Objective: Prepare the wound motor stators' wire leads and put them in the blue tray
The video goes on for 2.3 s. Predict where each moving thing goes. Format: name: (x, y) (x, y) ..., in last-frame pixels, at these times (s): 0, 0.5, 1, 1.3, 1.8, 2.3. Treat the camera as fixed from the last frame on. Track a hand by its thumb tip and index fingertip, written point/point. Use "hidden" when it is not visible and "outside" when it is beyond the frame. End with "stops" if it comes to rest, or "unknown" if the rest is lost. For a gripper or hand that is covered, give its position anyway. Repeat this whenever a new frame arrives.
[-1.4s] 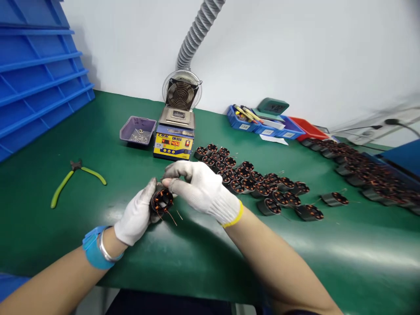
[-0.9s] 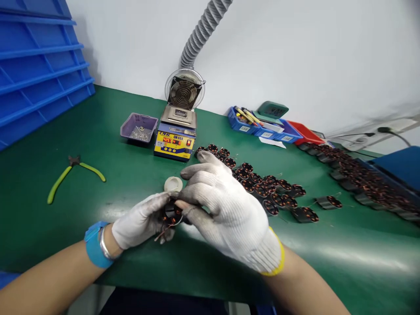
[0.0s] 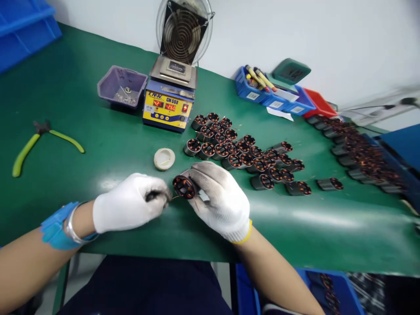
copper-wound motor stator: (185, 186) (188, 188) (192, 170) (183, 166) (181, 158) (183, 155)
left hand: (163, 199)/(167, 205) (155, 163)/(151, 172) (152, 160)/(144, 144) (168, 174)/(161, 139) (164, 169)/(164, 146) (163, 167)/(163, 145)
right hand: (192, 189)/(182, 173) (191, 192)/(183, 177) (193, 178)/(194, 159) (181, 173)/(180, 157) (179, 167)/(180, 148) (182, 158)/(178, 156)

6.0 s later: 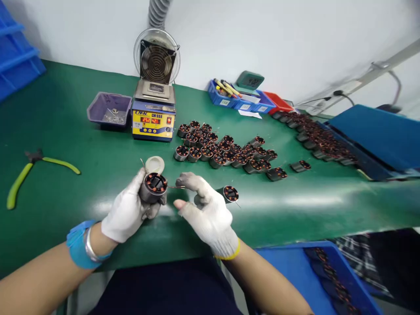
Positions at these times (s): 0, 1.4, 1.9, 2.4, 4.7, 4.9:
copper-wound motor stator: hidden (161, 196) (171, 191) (176, 184) (167, 60) (161, 60)
right hand: (174, 199)/(176, 184) (230, 175)/(226, 183) (180, 195)/(167, 176) (183, 187)/(173, 170) (159, 73)/(165, 71) (153, 58)/(163, 67)

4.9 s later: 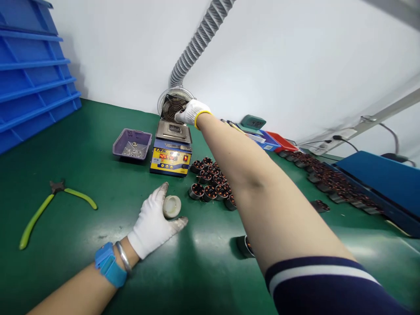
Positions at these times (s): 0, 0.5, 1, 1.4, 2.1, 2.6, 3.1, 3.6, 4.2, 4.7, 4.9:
copper-wound motor stator: (183, 109) (228, 127) (269, 249) (265, 254) stops
copper-wound motor stator: hidden hidden hidden hidden (195, 250) (190, 277) (196, 292) (180, 237) (206, 237) (202, 234) (199, 233)
left hand: (180, 216)/(164, 185) (178, 211)/(162, 184) (164, 198)/(158, 179) (161, 196)/(152, 178) (190, 234)/(196, 252) (150, 205)/(158, 227) (169, 212)/(177, 229) (196, 241)/(188, 219) (176, 247)/(172, 251) (177, 223)/(172, 228) (169, 212)/(164, 221)
right hand: (175, 107)/(183, 114) (232, 136)/(237, 137) (268, 261)/(267, 233) (256, 209)/(258, 201) (203, 270)/(205, 248) (197, 248)/(191, 262) (199, 263)/(196, 271) (223, 266)/(221, 240) (206, 240)/(204, 224) (201, 241)/(200, 222) (196, 240)/(197, 219)

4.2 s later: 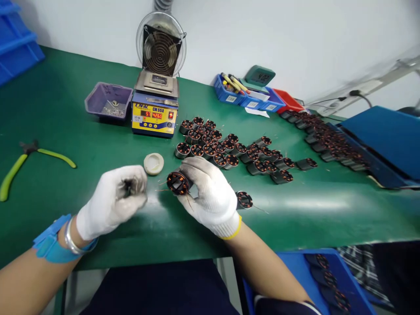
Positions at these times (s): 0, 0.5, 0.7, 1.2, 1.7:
copper-wound motor stator: (179, 183) (177, 182) (176, 182) (170, 167) (169, 165)
left hand: (148, 192)/(143, 195) (148, 170)/(146, 177) (142, 162)/(139, 172) (157, 176)/(153, 150) (154, 174)/(155, 152)
right hand: (181, 187)/(175, 170) (177, 188)/(175, 171) (173, 189)/(174, 169) (171, 175)/(169, 162) (170, 174)/(165, 160)

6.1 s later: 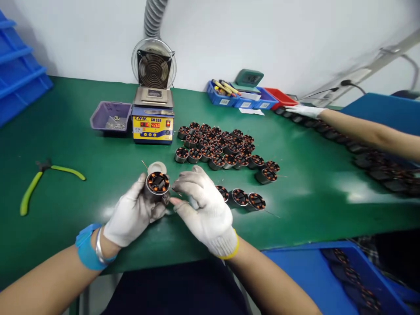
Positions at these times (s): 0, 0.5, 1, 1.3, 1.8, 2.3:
copper-wound motor stator: (156, 186) (161, 223) (162, 213) (166, 200) (182, 192) (185, 188)
right hand: (173, 198)/(172, 190) (161, 215)/(161, 223) (165, 201)/(168, 210) (191, 194)/(193, 181) (187, 194)/(175, 180) (188, 192)/(181, 177)

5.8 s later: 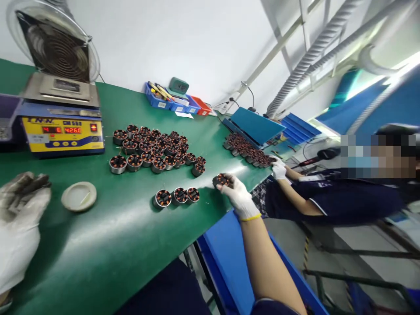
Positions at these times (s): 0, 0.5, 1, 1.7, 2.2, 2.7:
copper-wound motor stator: (222, 182) (184, 177) (184, 177) (184, 177) hidden hidden
copper-wound motor stator: (198, 171) (198, 171) (150, 219) (56, 268) (33, 280) (64, 250)
right hand: (214, 183)/(218, 174) (205, 175)/(204, 166) (159, 231)/(160, 217) (77, 248)/(67, 258) (48, 268)/(56, 292) (115, 241)/(112, 222)

